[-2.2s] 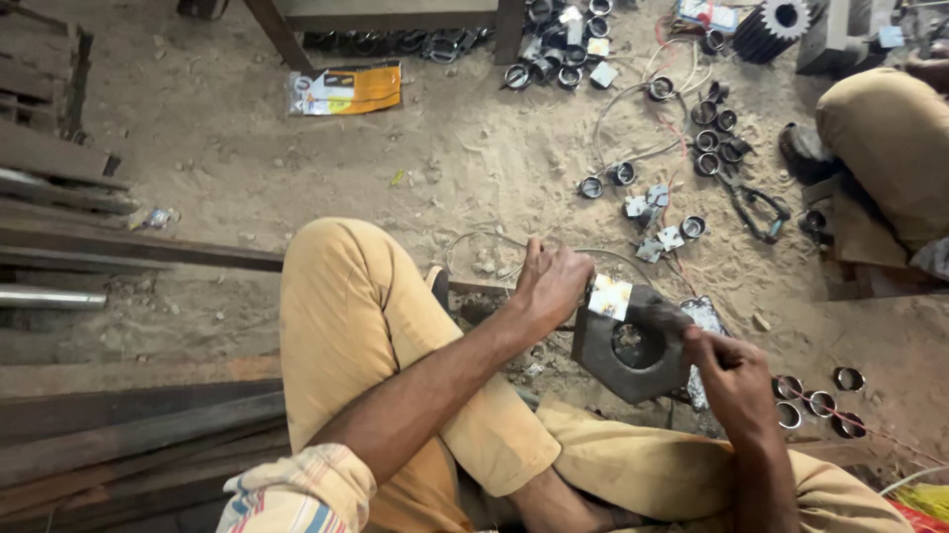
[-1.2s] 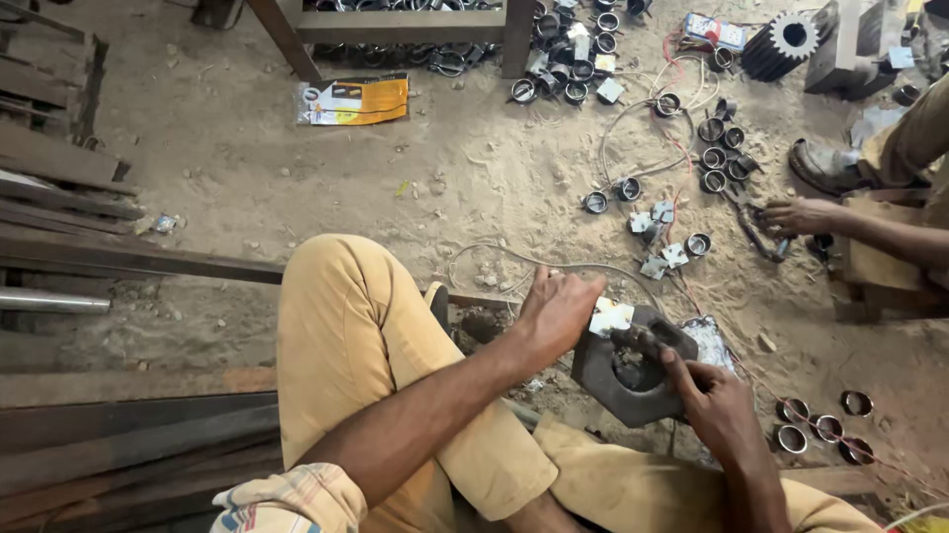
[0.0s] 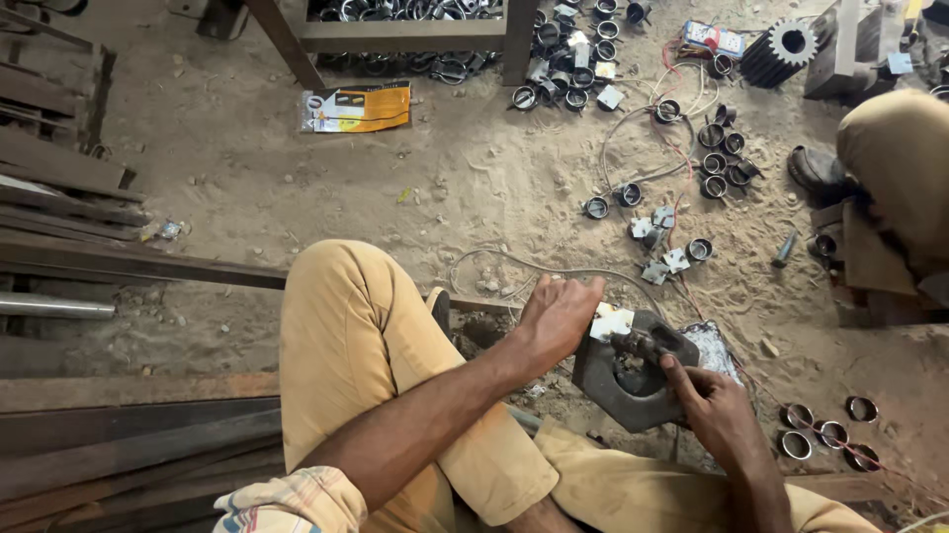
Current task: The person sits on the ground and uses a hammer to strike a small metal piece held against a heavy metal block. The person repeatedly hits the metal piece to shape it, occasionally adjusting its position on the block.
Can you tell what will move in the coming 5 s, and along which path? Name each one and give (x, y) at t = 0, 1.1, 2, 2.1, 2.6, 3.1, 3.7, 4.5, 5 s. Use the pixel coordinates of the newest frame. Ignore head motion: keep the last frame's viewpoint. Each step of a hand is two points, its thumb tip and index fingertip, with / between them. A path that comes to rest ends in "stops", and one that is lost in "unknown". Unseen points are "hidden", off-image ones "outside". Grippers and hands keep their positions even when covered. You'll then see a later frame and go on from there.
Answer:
small ball-peen hammer: (651, 351) (664, 342) (676, 346) (665, 345) (658, 351) (662, 347) (657, 345) (668, 334) (687, 339)
left hand: (572, 309)/(587, 297) (576, 304)/(575, 313) (579, 301)/(574, 298) (581, 300)/(577, 296) (575, 299)/(572, 307) (574, 297)/(573, 303) (582, 286)/(584, 286) (574, 295)/(574, 303) (567, 291)/(562, 299)
right hand: (667, 363)/(672, 390) (676, 351)/(675, 383) (694, 352)/(684, 376) (676, 353)/(680, 389) (671, 364)/(683, 386) (681, 356)/(682, 369) (675, 359)/(680, 371) (688, 347)/(691, 366) (707, 348)/(687, 361)

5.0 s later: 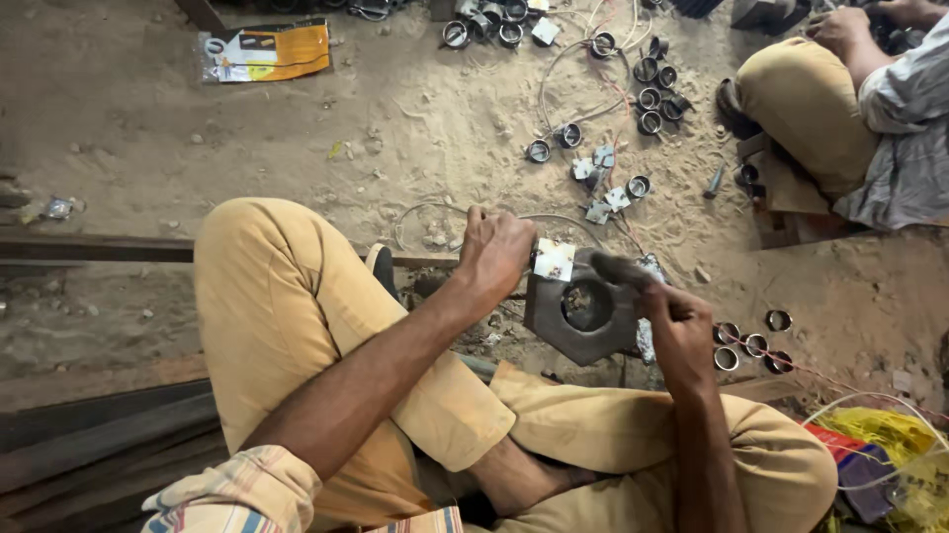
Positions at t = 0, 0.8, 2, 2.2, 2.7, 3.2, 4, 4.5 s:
small ball-peen hammer: (632, 277) (651, 277) (656, 267) (665, 265) (653, 269) (611, 272) (625, 289) (614, 295)
left hand: (515, 241)/(512, 250) (516, 247)/(518, 247) (520, 250)/(524, 250) (521, 247)/(526, 240) (515, 257)/(535, 227) (512, 250)/(511, 253) (520, 243)/(522, 242) (520, 251)/(521, 255)
right hand: (651, 284)/(633, 298) (663, 285)/(645, 295) (668, 273)/(659, 314) (675, 275)/(655, 308) (662, 275)/(645, 298) (639, 279)/(633, 300) (627, 305)/(639, 304) (639, 286)/(643, 308)

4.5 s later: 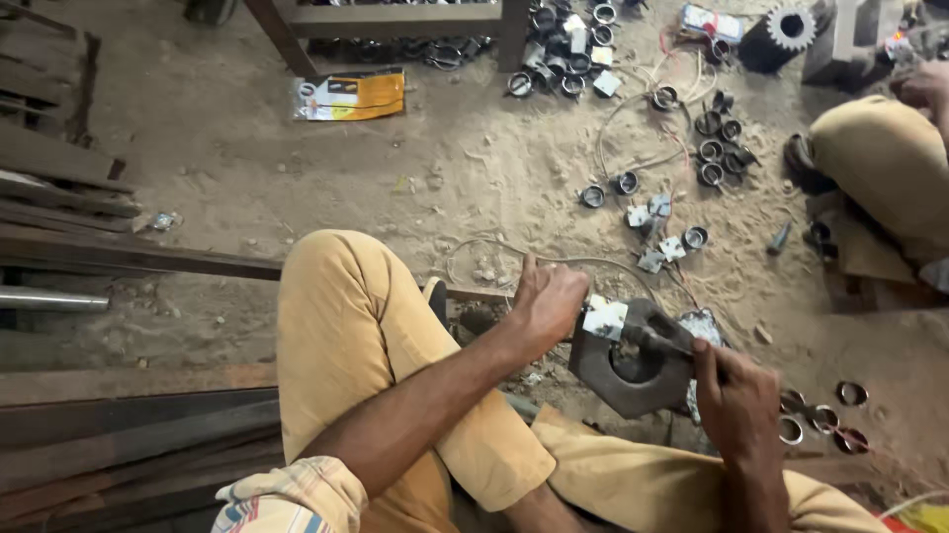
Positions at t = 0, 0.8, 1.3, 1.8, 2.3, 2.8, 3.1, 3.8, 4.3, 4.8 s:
small ball-peen hammer: (667, 345) (655, 343) (655, 342) (657, 339) (657, 337) (649, 336) (626, 332) stops
shiny square metal plate with ring: (603, 315) (607, 315) (607, 315) (606, 313) (586, 299) (581, 297) (579, 296) (585, 295) stops
left hand: (571, 291)/(572, 295) (601, 299)/(587, 287) (600, 312)/(582, 289) (600, 310)/(580, 287) (585, 295)/(572, 277) (573, 294)/(581, 280) (575, 295)/(574, 279) (578, 299)/(576, 265) (575, 292)/(571, 277) (580, 297)/(571, 281)
right hand: (695, 338)/(698, 361) (665, 351)/(672, 359) (667, 349)/(675, 365) (667, 347)/(672, 364) (670, 344)/(680, 373) (661, 345)/(668, 364) (639, 347)/(649, 359) stops

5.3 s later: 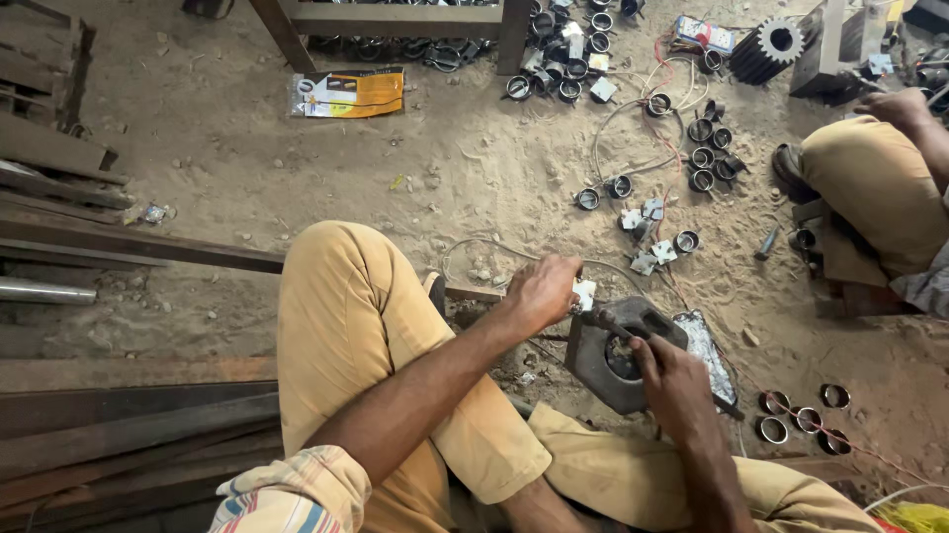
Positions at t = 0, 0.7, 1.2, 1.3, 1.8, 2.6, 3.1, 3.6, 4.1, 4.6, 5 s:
small ball-peen hammer: (620, 330) (627, 325) (622, 327) (626, 325) (621, 333) (645, 309) (622, 316) (627, 320) (641, 311) (617, 322) (630, 317)
left hand: (574, 294)/(567, 278) (575, 294)/(571, 270) (564, 285)/(565, 274) (568, 286)/(566, 273) (577, 290)/(573, 271) (574, 289)/(568, 267) (570, 289)/(568, 264) (572, 293)/(570, 264) (575, 293)/(573, 255) (573, 298)/(567, 264) (571, 293)/(568, 270)
right hand: (636, 341)/(641, 349) (639, 337)/(646, 353) (637, 339)/(641, 351) (636, 338)/(643, 355) (638, 341)/(641, 350) (653, 323)/(649, 339) (640, 328)/(635, 343) (645, 331)/(650, 342) (651, 329)/(655, 347) (634, 334)/(640, 341) (642, 327)/(647, 344)

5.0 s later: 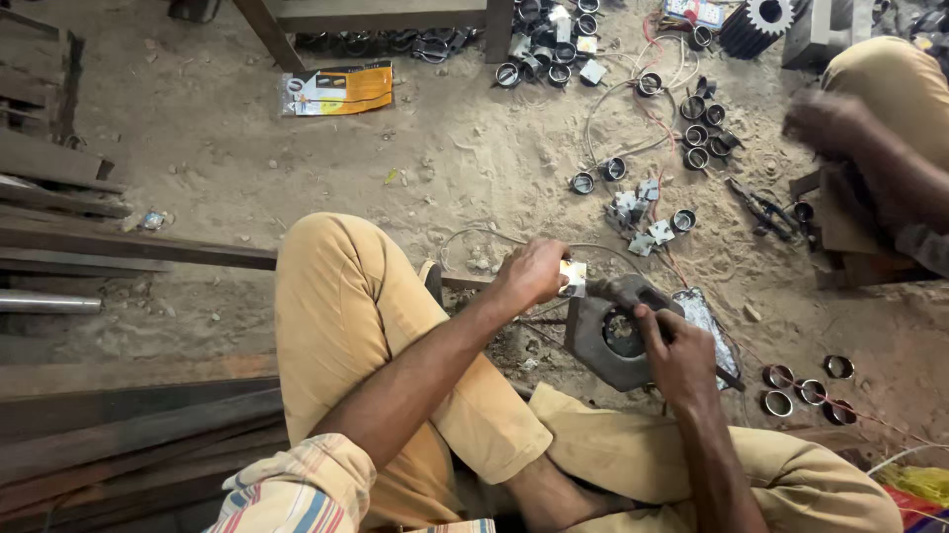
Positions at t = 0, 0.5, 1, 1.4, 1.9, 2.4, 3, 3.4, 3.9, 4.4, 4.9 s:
small ball-peen hammer: (626, 299) (611, 304) (624, 304) (639, 288) (643, 283) (643, 283) (611, 293) (616, 291) (626, 290) (625, 283) (604, 295)
shiny square metal plate with ring: (572, 277) (575, 271) (572, 274) (566, 274) (566, 273) (567, 273) (565, 271) (564, 273) (561, 279) (562, 279) (554, 293)
left hand: (566, 279)/(562, 257) (568, 278)/(564, 259) (566, 280)/(565, 259) (562, 276)/(561, 253) (562, 275)/(560, 253) (563, 277)/(558, 254) (561, 277)/(555, 254) (562, 281)/(547, 267) (558, 283)/(540, 274) (557, 284)/(538, 284) (558, 295)/(526, 291)
right hand: (637, 309)/(644, 326) (627, 312)/(633, 331) (639, 307)/(645, 321) (650, 297)/(648, 319) (659, 293)/(651, 317) (660, 292)/(652, 315) (633, 297)/(633, 316) (632, 299)/(638, 325) (638, 295)/(648, 321) (636, 293)/(640, 319) (625, 302)/(627, 317)

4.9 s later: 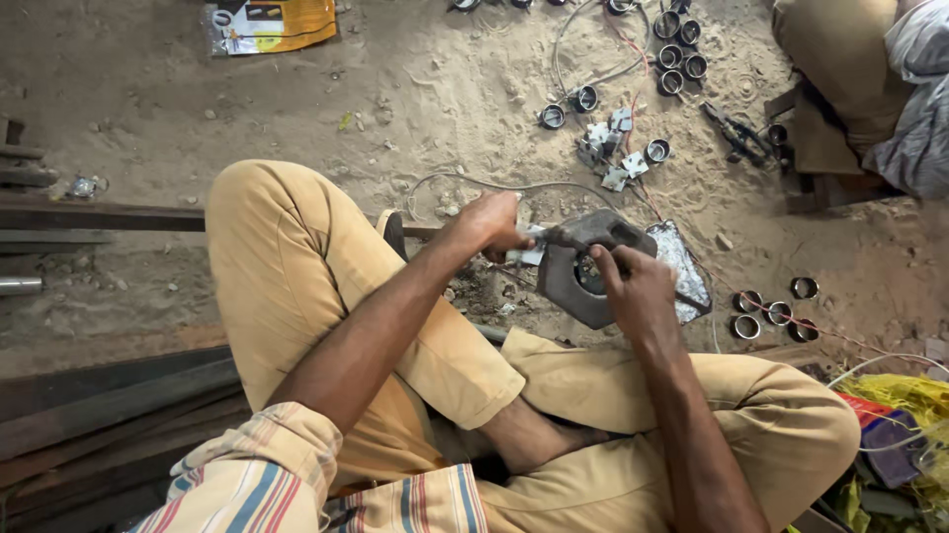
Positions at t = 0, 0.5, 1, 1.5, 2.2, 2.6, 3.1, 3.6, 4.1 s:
small ball-peen hammer: (578, 243) (615, 227) (645, 198) (646, 209) (650, 208) (618, 227) (661, 214) (630, 221) (610, 219)
shiny square metal plate with ring: (528, 244) (532, 205) (565, 220) (562, 230) (562, 228) (560, 226) (566, 222) (562, 231) (560, 229)
left hand: (532, 247)/(499, 245) (521, 203)/(516, 186) (562, 212)/(555, 204) (556, 229)/(537, 228) stops
right hand: (600, 248)/(602, 264) (628, 233)/(633, 254) (655, 226)/(654, 242) (663, 240)/(665, 243) (650, 246)/(656, 238) (645, 251)/(643, 249) (658, 250)/(658, 243) (653, 251)/(655, 251) (636, 245)/(638, 247)

